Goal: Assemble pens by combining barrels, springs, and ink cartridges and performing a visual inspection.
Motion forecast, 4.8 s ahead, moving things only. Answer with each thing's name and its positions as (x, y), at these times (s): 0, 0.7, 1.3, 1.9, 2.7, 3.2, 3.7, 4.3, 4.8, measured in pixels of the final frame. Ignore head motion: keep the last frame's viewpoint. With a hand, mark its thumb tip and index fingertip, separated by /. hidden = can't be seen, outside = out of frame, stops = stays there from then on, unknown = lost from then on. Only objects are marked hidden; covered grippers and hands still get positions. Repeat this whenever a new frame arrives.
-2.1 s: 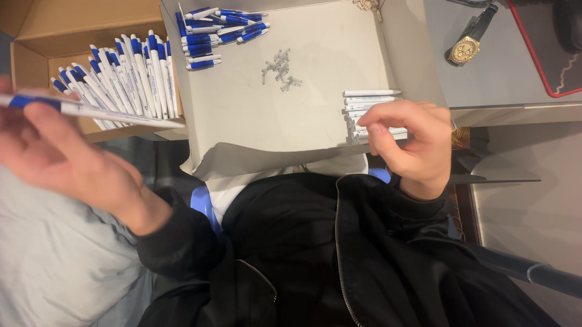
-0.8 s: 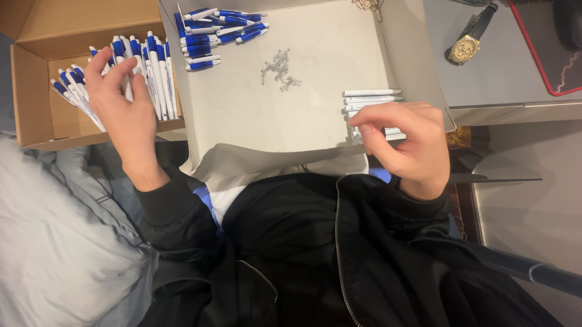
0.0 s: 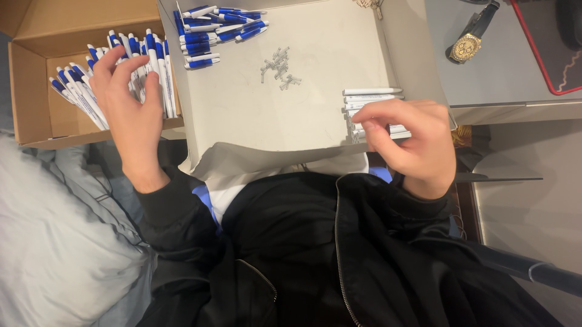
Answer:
thin white ink cartridge: hidden hidden hidden (265, 155) (264, 157) (261, 139) (261, 61) (263, 72) (265, 74)
left hand: (149, 76)/(150, 61) (218, 114)/(220, 100) (249, 138)/(248, 136) (240, 142)/(253, 151) (244, 140)/(252, 157) (244, 136)/(251, 144) (259, 60)/(252, 65) (260, 84)/(257, 70) (255, 74)/(251, 76)
right hand: (372, 115)/(359, 121) (372, 97)/(370, 99) (359, 94)/(360, 91) (366, 93)/(365, 96) (371, 89)/(372, 98) (371, 91)/(371, 97) (364, 86)/(359, 87) (360, 87)/(354, 92) (360, 88)/(353, 94)

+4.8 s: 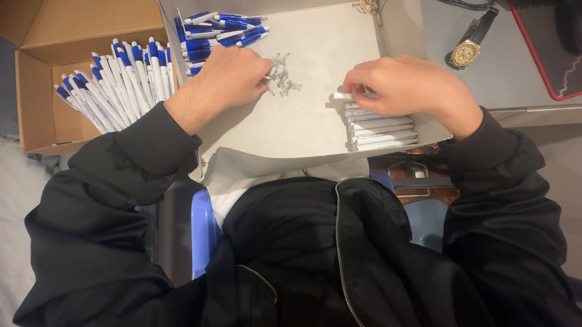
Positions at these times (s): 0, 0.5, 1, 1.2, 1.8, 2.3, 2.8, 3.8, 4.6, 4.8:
left hand: (256, 77)/(252, 79) (264, 85)/(257, 80) (274, 88)/(265, 73) (270, 85)/(266, 76) (268, 79)/(265, 80) (270, 78)/(265, 79) (268, 79)/(268, 77) (260, 73)/(263, 72) (259, 69)/(263, 67) (258, 67)/(261, 71)

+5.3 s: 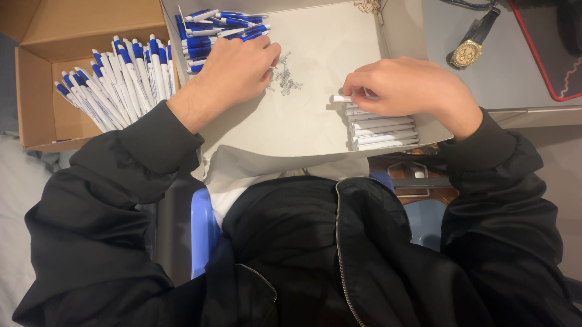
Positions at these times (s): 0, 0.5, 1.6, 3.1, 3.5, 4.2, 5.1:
thin white ink cartridge: (271, 67) (271, 70) (271, 68) (271, 71) (271, 68) (270, 69) (273, 82)
left hand: (259, 66)/(263, 63) (263, 69)/(265, 66) (262, 69)/(264, 66) (261, 68)/(264, 70) (263, 66)/(261, 69) (258, 65)/(254, 72) (263, 81)/(267, 82)

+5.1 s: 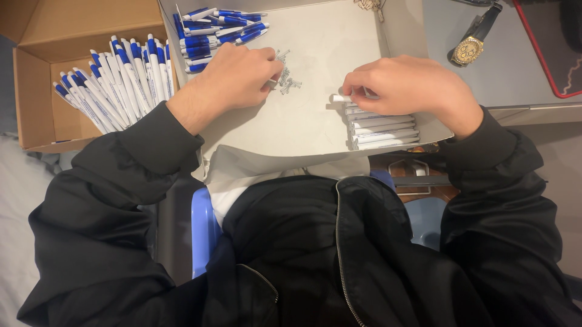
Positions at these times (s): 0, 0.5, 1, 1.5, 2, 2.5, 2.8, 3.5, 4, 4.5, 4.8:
white pen barrel: (362, 97) (362, 97) (364, 88) (391, 82) (365, 134) (345, 166) (338, 163) (373, 156) (375, 158) (374, 164) (364, 164)
thin white ink cartridge: (272, 81) (273, 77) (262, 46) (251, 84) (261, 161) (272, 171) (273, 167) (288, 161) (279, 161) (284, 153) (283, 149)
small metal spring: hidden hidden hidden hidden (291, 142) (310, 161) (307, 161) (334, 145) (333, 147) (330, 150) (321, 150)
left hand: (263, 80)/(267, 80) (266, 74)/(265, 75) (257, 46)/(258, 44) (265, 80)/(259, 82) (283, 144)/(281, 138) (298, 161)/(300, 160) (301, 161)/(305, 155) (291, 161)/(297, 153) (291, 156)/(297, 151) (291, 148)/(297, 147) (295, 147)/(301, 144)
right hand: (360, 92)/(354, 97) (359, 91)/(351, 98) (357, 88)/(351, 87) (378, 93)/(379, 76) (351, 136)/(350, 127) (314, 167)/(316, 162) (310, 159)/(313, 157) (343, 142)/(349, 143) (344, 141)/(346, 142) (341, 142)/(346, 149) (329, 148)/(335, 149)

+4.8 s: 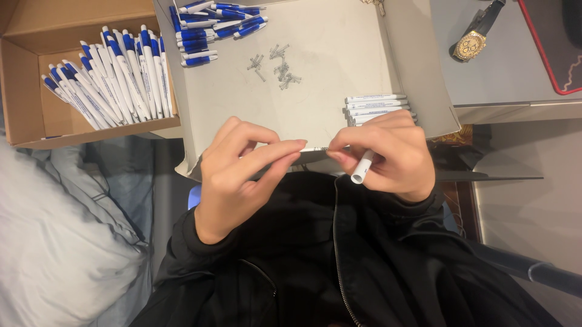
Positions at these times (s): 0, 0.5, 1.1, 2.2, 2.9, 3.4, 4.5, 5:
white pen barrel: (365, 163) (358, 154) (337, 147) (323, 152) (307, 154) (280, 132) (291, 106) (286, 103)
thin white ink cartridge: (282, 148) (287, 151) (286, 149) (296, 156) hidden hidden hidden hidden
small metal spring: (321, 149) (314, 151) (309, 147) hidden hidden hidden hidden hidden
left hand: (294, 146)/(301, 143) (302, 149)/(300, 146) (295, 143)/(297, 143) (308, 157)/(303, 151) (273, 163)/(272, 154) (246, 139)/(237, 132) (272, 86)/(271, 101) (274, 90)/(294, 91)
right hand: (329, 147)/(335, 148) (323, 163)/(331, 139) (328, 146)/(318, 135) (316, 155)/(307, 140) (329, 169)/(320, 136) (364, 107)/(360, 92) unknown

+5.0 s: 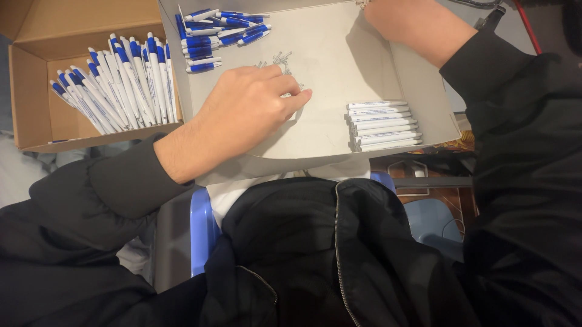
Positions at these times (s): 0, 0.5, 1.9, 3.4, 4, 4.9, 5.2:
white pen barrel: (291, 107) (290, 108) (306, 112) (311, 122) stops
left hand: (280, 95)/(299, 96) (290, 104)/(299, 97) (308, 117)/(299, 122) (242, 91)/(241, 97) (187, 87)/(201, 100) (187, 67)/(200, 78) (185, 56)/(197, 68)

